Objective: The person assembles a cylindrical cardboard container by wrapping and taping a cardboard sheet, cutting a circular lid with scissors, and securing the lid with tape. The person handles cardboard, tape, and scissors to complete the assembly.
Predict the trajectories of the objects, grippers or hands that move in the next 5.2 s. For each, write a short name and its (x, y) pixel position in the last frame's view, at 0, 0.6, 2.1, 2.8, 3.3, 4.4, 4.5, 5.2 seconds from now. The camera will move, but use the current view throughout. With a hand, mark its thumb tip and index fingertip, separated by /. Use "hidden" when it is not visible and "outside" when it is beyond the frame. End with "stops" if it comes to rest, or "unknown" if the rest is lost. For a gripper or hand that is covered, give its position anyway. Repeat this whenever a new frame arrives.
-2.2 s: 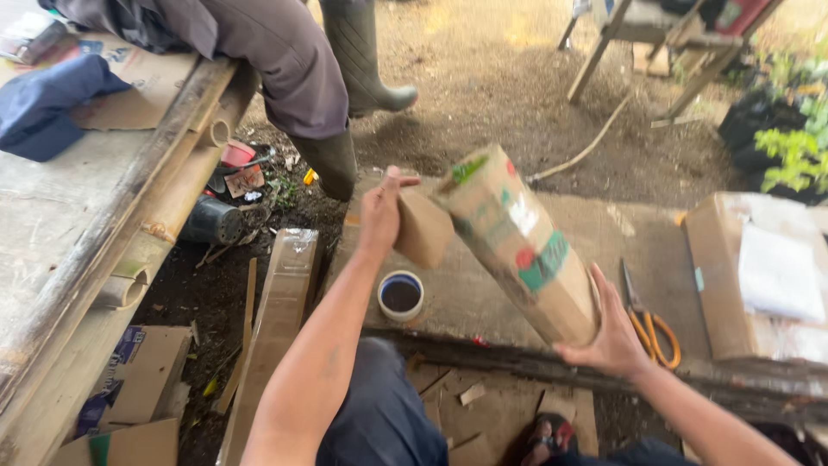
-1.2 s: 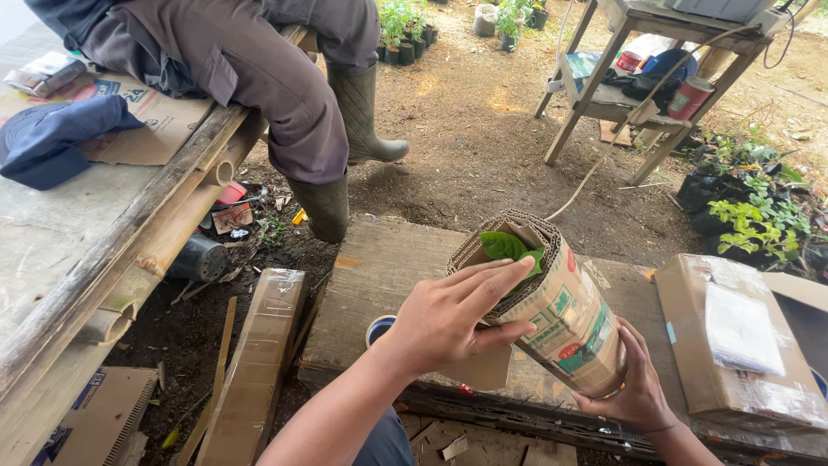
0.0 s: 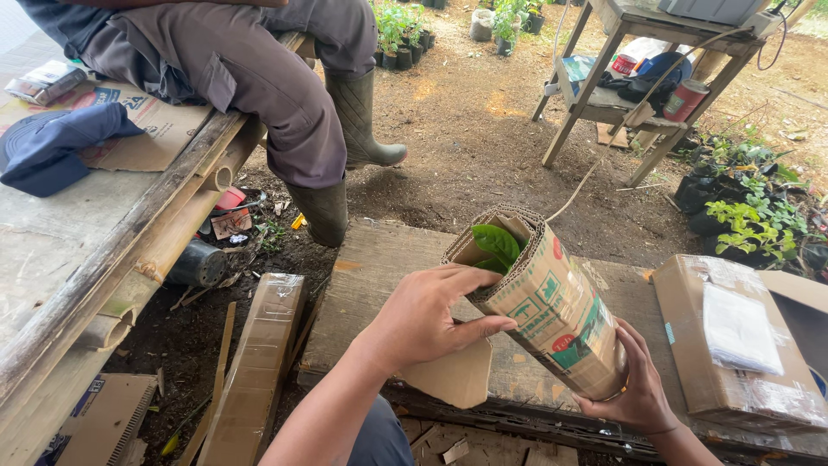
rolled cardboard tube with plant: (549, 306) (551, 306) (598, 382) (565, 327) (543, 302) (567, 316) (567, 316) (563, 329)
round cardboard lid: (453, 370) (444, 369) (452, 360) (451, 342) (448, 330) (496, 275) (554, 269) (553, 280)
left hand: (510, 329)/(493, 277) (498, 330)/(489, 279) (466, 332)/(494, 295) (468, 333)/(478, 343) (464, 332)/(476, 346) (494, 204)/(462, 229) (546, 202)/(515, 216) (557, 328)/(540, 248)
right hand: (577, 397)/(619, 327) (578, 396)/(623, 328) (692, 408)/(665, 340) (580, 291)/(603, 280) (527, 243)/(553, 241) (625, 275)/(575, 230) (584, 274)/(597, 233) (576, 255)/(555, 236)

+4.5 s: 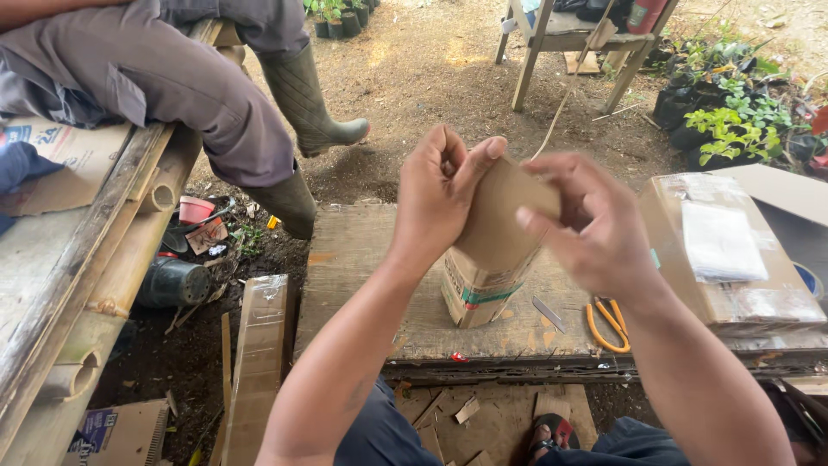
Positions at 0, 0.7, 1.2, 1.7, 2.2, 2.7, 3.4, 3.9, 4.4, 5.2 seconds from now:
rolled cardboard tube with plant: (484, 278) (510, 279) (527, 303) (558, 306) (561, 333) (525, 281) (618, 215) (577, 219) (562, 245) (578, 253)
round cardboard lid: (505, 216) (513, 226) (544, 272) (540, 264) (544, 295) (520, 215) (636, 177) (714, 152) (648, 166) (655, 175)
left hand: (483, 146)/(457, 167) (522, 275)/(493, 196) (552, 352)/(504, 239) (526, 315)/(518, 247) (529, 343)/(526, 273) (460, 219)/(469, 173) (429, 223)/(486, 238) (439, 251)/(469, 244) (443, 278)/(469, 282) (465, 284)/(488, 296)
right hand: (532, 215)/(542, 167) (534, 195)/(511, 180) (565, 259)/(585, 242) (572, 259)/(576, 213) (565, 282)/(566, 242) (520, 286)/(540, 203) (740, 183)/(680, 161) (681, 182)/(733, 171) (620, 212)/(667, 182) (631, 212)/(672, 183)

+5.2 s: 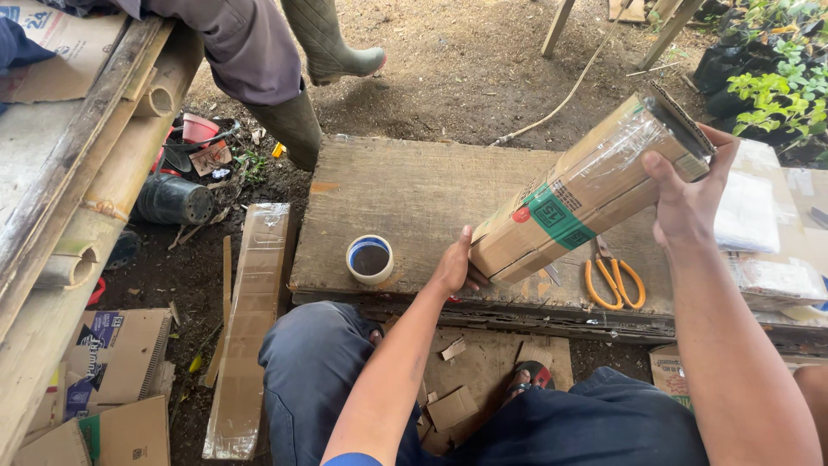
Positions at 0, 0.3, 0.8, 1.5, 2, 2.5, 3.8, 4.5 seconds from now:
rolled cardboard tube with plant: (585, 192) (605, 187) (593, 182) (577, 182) (510, 234) (510, 230) (510, 226) (506, 233)
round cardboard lid: (683, 119) (721, 108) (703, 112) (666, 112) (534, 166) (536, 169) (538, 163) (534, 170)
left hand: (465, 222)/(486, 239) (453, 214)/(493, 233) (454, 217)/(486, 231) (455, 227)/(470, 238) (496, 140)/(503, 110) (511, 213)/(513, 138) (513, 204)/(525, 132) (512, 217)/(522, 129)
right hand: (649, 158)/(700, 132) (689, 141)/(757, 129) (678, 145)/(753, 131) (630, 158)/(690, 129) (519, 241)/(568, 157) (542, 219)/(558, 160) (591, 170)/(582, 129) (520, 240)/(560, 155)

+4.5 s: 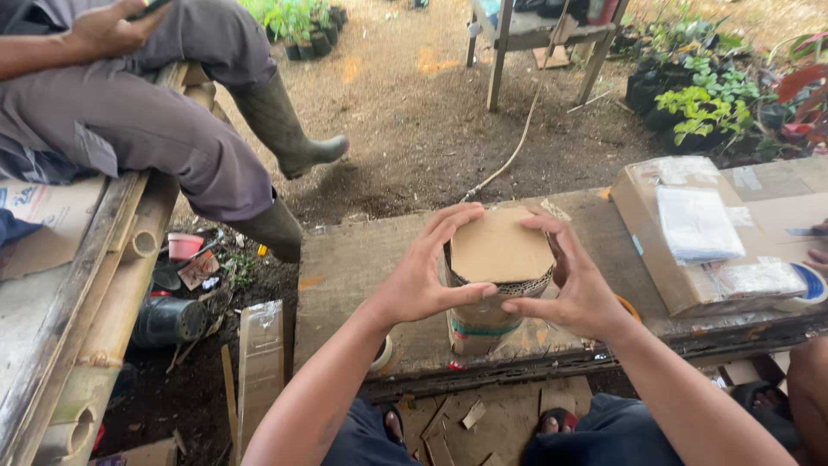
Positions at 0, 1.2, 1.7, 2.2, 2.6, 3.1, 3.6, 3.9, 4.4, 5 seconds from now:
rolled cardboard tube with plant: (492, 304) (456, 288) (474, 293) stops
round cardboard lid: (501, 246) (475, 241) (480, 248) stops
clear tape roll: (380, 353) (380, 353) (367, 345) (447, 357) (500, 390) (521, 392) (505, 408) (527, 380) (574, 344) (566, 308)
left hand: (492, 293)/(481, 210) (420, 256)/(402, 211) (390, 361)/(362, 282) (491, 381)/(392, 325) (503, 456)/(456, 321) (494, 399)/(494, 364) (471, 364)/(469, 357) (449, 333)/(445, 329) (431, 197)/(428, 209) (440, 163)/(436, 177)
right hand: (507, 309)/(521, 223) (511, 262)/(498, 242) (511, 417)/(522, 398) (511, 426)/(525, 322) (527, 426)/(515, 371) (522, 429)/(517, 377) outside/(527, 403) (538, 447)/(569, 390) (613, 358)/(585, 342) (599, 302)/(577, 307)

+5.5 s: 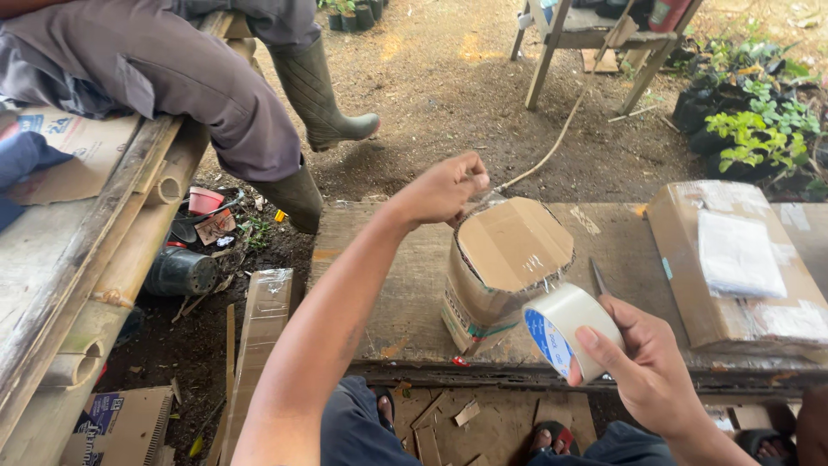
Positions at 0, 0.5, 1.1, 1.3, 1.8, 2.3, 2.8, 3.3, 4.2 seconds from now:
rolled cardboard tube with plant: (497, 287) (497, 287) (497, 287) (489, 298) (475, 301) (472, 299) (475, 305) stops
round cardboard lid: (515, 243) (515, 243) (515, 243) (515, 243) (515, 243) (492, 251) (490, 253) (490, 259) (479, 266)
clear tape roll: (572, 334) (578, 325) (562, 323) (571, 322) (586, 303) (588, 309) (589, 257) (476, 175) (466, 184)
left hand: (487, 177)/(483, 186) (496, 188)/(492, 197) (473, 184)/(486, 192) (456, 211)/(484, 202) (465, 295)/(476, 190) (470, 296)/(505, 203) (469, 301)/(504, 200) (476, 294)/(501, 194) (442, 210)/(456, 201)
right hand: (586, 334)/(572, 340) (592, 318)/(571, 318) (592, 314)/(565, 322) (598, 315)/(568, 317) (621, 286)/(589, 286) (618, 283)/(594, 297) (629, 226)/(610, 250) (503, 131)/(498, 151) (490, 142)/(487, 160)

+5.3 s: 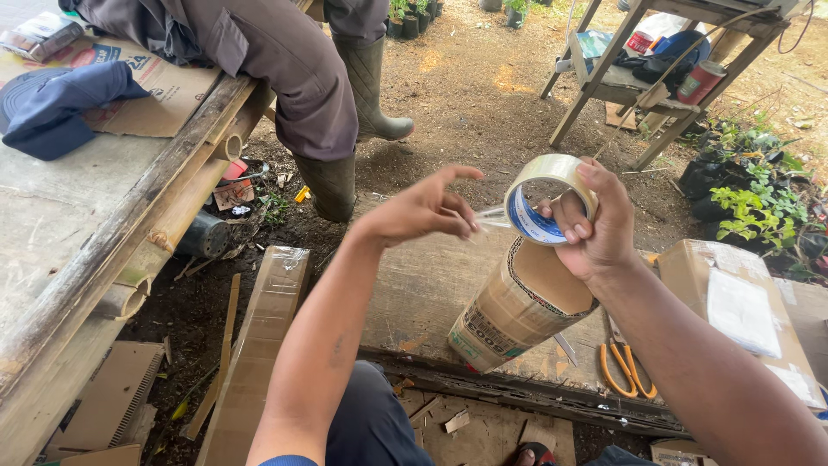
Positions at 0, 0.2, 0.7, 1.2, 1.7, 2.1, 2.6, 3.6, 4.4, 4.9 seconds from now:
clear tape roll: (552, 199) (552, 198) (570, 181) (612, 149) (677, 228) (669, 331) (639, 338) (653, 346) (636, 345) (638, 348)
left hand: (473, 236)/(485, 178) (463, 247)/(477, 209) (481, 199)/(484, 255) (481, 195)/(579, 265) (524, 211)/(528, 231) (530, 187)/(515, 213) (511, 211)/(501, 234) (521, 231)/(512, 249) (508, 208)/(505, 228) (512, 223)/(507, 243)
right hand: (587, 166)/(576, 183) (590, 166)/(577, 180) (615, 146)/(608, 181) (692, 104)/(667, 175) (754, 223)/(696, 216) (689, 315)/(678, 326) (656, 318)/(651, 334) (686, 324)/(660, 321) (676, 327)/(655, 322) (675, 329)/(659, 330)

